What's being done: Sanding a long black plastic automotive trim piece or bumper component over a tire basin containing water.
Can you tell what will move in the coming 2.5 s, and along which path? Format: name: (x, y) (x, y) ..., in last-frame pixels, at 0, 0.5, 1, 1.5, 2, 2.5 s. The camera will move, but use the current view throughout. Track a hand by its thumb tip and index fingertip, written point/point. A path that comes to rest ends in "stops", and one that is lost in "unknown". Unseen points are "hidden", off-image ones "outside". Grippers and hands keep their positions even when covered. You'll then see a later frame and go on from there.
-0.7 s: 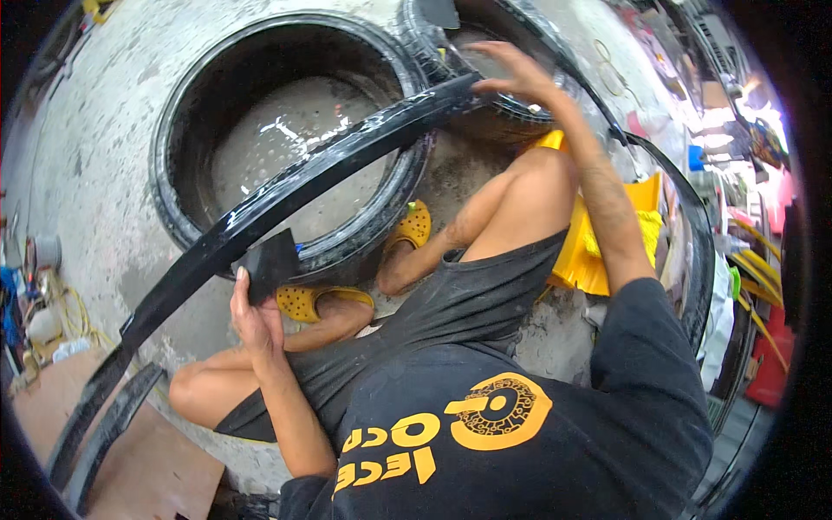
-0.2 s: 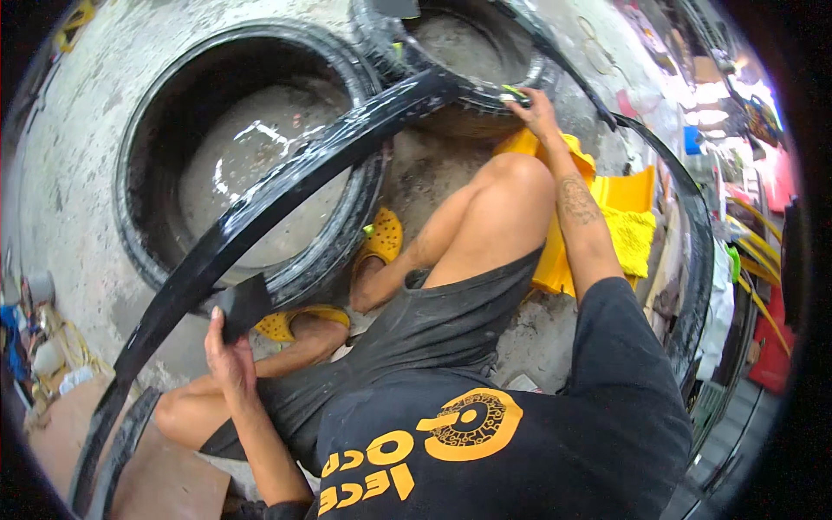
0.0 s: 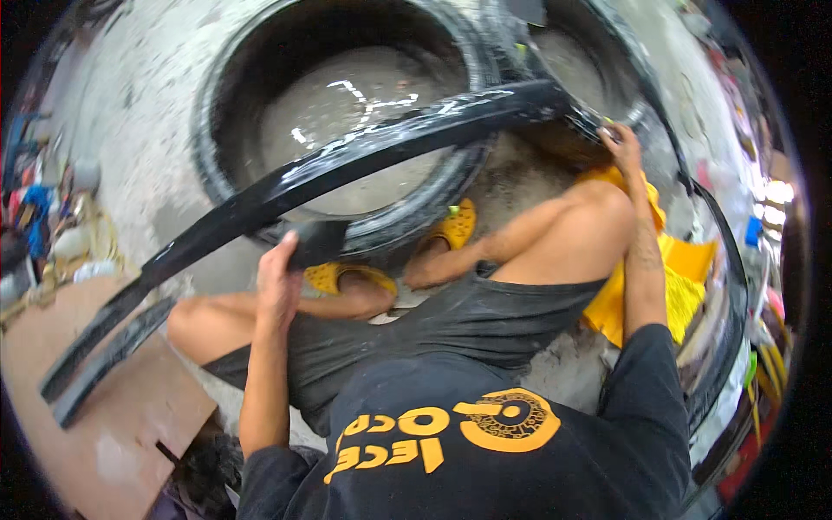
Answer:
black sandpaper sheet: (316, 243) (263, 155) (250, 174) (253, 177) (261, 176) (257, 186)
small pale soap piece: (608, 131) (512, 68) (391, 125) (385, 125) (388, 132) (616, 122)
left hand: (284, 234)/(305, 235) (236, 151)/(258, 158) (226, 171)/(246, 173) (226, 170)/(250, 195) (231, 170)/(253, 180) (224, 181)/(240, 178)
right hand: (596, 129)/(602, 120) (512, 76)/(510, 64) (380, 130)/(385, 125) (379, 130)/(385, 116) (389, 141)/(393, 119) (610, 123)/(618, 116)

